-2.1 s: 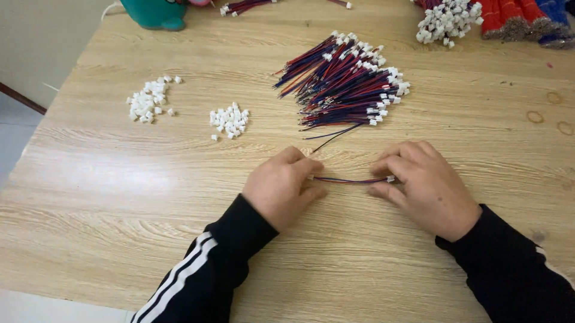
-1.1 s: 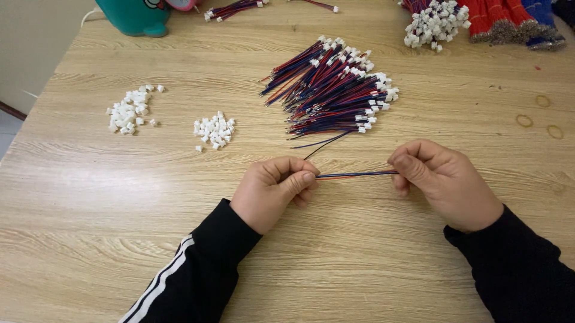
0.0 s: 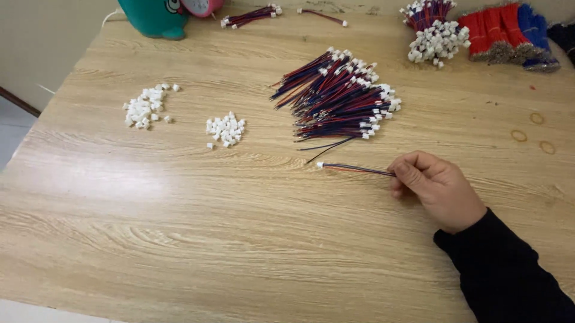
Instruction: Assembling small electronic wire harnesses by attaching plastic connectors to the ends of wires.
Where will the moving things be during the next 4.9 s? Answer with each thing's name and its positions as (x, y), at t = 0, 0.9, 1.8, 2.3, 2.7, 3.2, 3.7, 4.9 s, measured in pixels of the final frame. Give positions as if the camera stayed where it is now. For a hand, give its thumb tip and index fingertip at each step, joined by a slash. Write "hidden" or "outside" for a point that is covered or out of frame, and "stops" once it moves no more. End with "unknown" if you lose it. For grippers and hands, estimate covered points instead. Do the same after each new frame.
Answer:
wire harness with two white connectors: (358, 169) (354, 177) (355, 179) (352, 198) (347, 208) stops
red, blue and black wire harness: hidden hidden hidden hidden hidden (336, 119) (337, 135) (342, 148)
loose wires with one white connector: (332, 145) (332, 145) (332, 145) (332, 145) (341, 145) (330, 141) hidden (326, 128)
left hand: (241, 150)/(243, 132) (311, 177)/(308, 157) (316, 175)/(320, 176) (316, 193)/(320, 196) (331, 159)/(323, 147) (314, 143)/(302, 140) (319, 144)/(308, 140) (337, 149)/(343, 147)
right hand: (397, 168)/(392, 175) (398, 174)/(392, 179) (397, 177)/(389, 173) (382, 181)/(381, 187) (361, 145)/(356, 132) (359, 114)/(358, 109) (366, 127)/(357, 132) (356, 145)/(347, 139)

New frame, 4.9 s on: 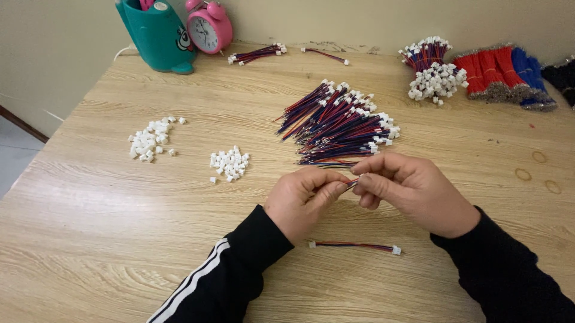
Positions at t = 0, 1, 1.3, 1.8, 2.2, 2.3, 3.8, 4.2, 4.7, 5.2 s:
left hand: (343, 185)/(349, 183) (328, 183)/(326, 191) (340, 188)/(338, 187) (334, 179)/(334, 186) (334, 179)/(333, 181) (334, 178)/(333, 181) (334, 178)/(333, 184) (336, 179)/(335, 183) (332, 177)/(334, 175) (333, 176)/(337, 177)
right hand: (363, 181)/(353, 174) (370, 175)/(367, 165) (349, 189)/(345, 193) (350, 186)/(350, 195) (353, 185)/(350, 177) (353, 186)/(349, 179) (351, 186)/(351, 187) (350, 190)/(348, 189) (353, 184)/(348, 173) (350, 184)/(346, 183)

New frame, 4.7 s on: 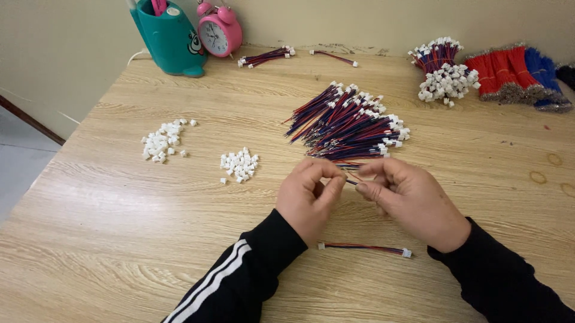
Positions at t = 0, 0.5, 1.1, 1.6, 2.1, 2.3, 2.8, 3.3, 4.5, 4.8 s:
red, blue and black wire harness: (361, 182) (360, 184) (359, 183) (357, 184) (333, 194) (331, 172) (328, 169) (331, 177) (330, 180) (328, 182)
left hand: (341, 178)/(344, 176) (342, 177)/(346, 178) (337, 175)/(343, 179) (338, 175)/(340, 180) (240, 164)/(240, 148) (258, 166)/(253, 152) (275, 158)/(275, 150) (299, 172)/(304, 164) (308, 176)/(315, 176) (312, 179)/(314, 180)
right hand: (362, 185)/(357, 174) (359, 185)/(355, 184) (360, 184)/(356, 185) (359, 185)/(354, 186) (330, 195)/(335, 202) (329, 172)/(334, 180) (324, 166)/(323, 167) (326, 173)/(322, 175) (327, 177)/(326, 177) (326, 180)/(324, 180)

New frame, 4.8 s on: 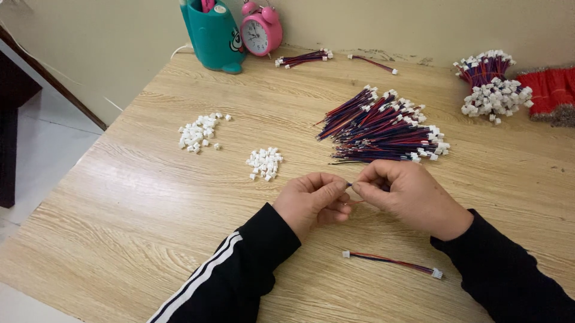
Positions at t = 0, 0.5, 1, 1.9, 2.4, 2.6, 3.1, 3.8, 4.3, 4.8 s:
red, blue and black wire harness: (360, 190) (360, 191) (361, 191) (360, 190) (358, 191) (356, 191) (357, 185) (360, 185) (360, 186) (380, 231)
small white plastic connector: (341, 183) (340, 184) (339, 185) (343, 187) (343, 189) (343, 189) (339, 183) (340, 185) (341, 186) (338, 228)
left hand: (343, 185)/(345, 186) (342, 187)/(344, 184) (336, 185)/(341, 176) (338, 188)/(342, 181) (340, 188)/(343, 182) (340, 188)/(343, 182) (336, 183)/(339, 175) (336, 182)/(341, 178) (336, 185)/(340, 180) (347, 203)/(349, 197)
right hand: (359, 188)/(356, 188) (356, 188)/(354, 190) (360, 187)/(360, 189) (358, 190)/(359, 193) (352, 189)/(354, 194) (351, 191)/(352, 195) (352, 185)/(349, 187) (356, 186)/(362, 190) (350, 186)/(354, 191) (411, 171)/(412, 163)

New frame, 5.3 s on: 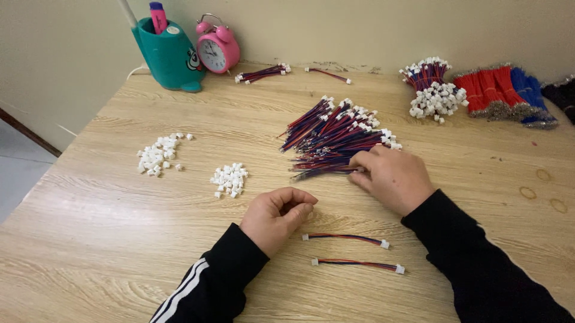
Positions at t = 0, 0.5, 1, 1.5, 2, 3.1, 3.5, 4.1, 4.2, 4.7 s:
loose wires with one white connector: (327, 171) (330, 164) (328, 164) (302, 202) stops
red, blue and black wire harness: hidden hidden hidden (328, 161) (318, 183) (322, 187) (321, 187) (319, 183) (319, 186) (313, 188)
left hand: (310, 208)/(314, 201) (311, 175)/(315, 164) (298, 188)/(307, 169) (303, 175)/(298, 149) (322, 187)/(328, 184) (309, 186)/(314, 183) (311, 185)/(313, 185) (305, 188)/(303, 187) (305, 190)/(304, 191) (305, 194)/(303, 198)
right hand: (350, 177)/(354, 169) (347, 172)/(351, 165) (356, 168)/(358, 163) (359, 153)/(360, 144) (334, 184)/(328, 173) (321, 183)/(320, 188) (325, 183)/(321, 189) (324, 184)/(324, 192) (326, 185)/(329, 197) (316, 193)/(312, 195)

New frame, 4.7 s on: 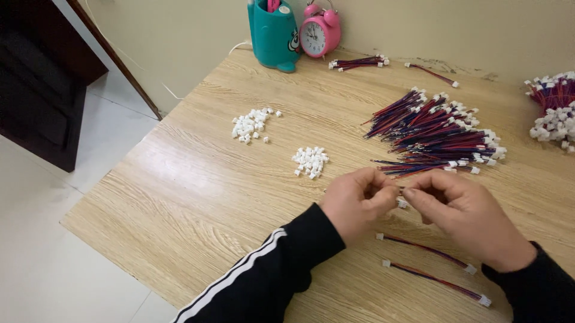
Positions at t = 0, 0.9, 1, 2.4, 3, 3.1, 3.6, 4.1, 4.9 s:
left hand: (394, 193)/(391, 197) (302, 171)/(295, 172) (308, 175)/(303, 174) (383, 195)/(384, 196) (378, 188)/(382, 183) (381, 191)/(385, 184) (379, 187)/(379, 183) (371, 183)/(380, 176) (377, 191)/(385, 185)
right hand: (406, 195)/(399, 196) (394, 203)/(400, 215) (395, 204)/(399, 213) (401, 201)/(397, 204) stops

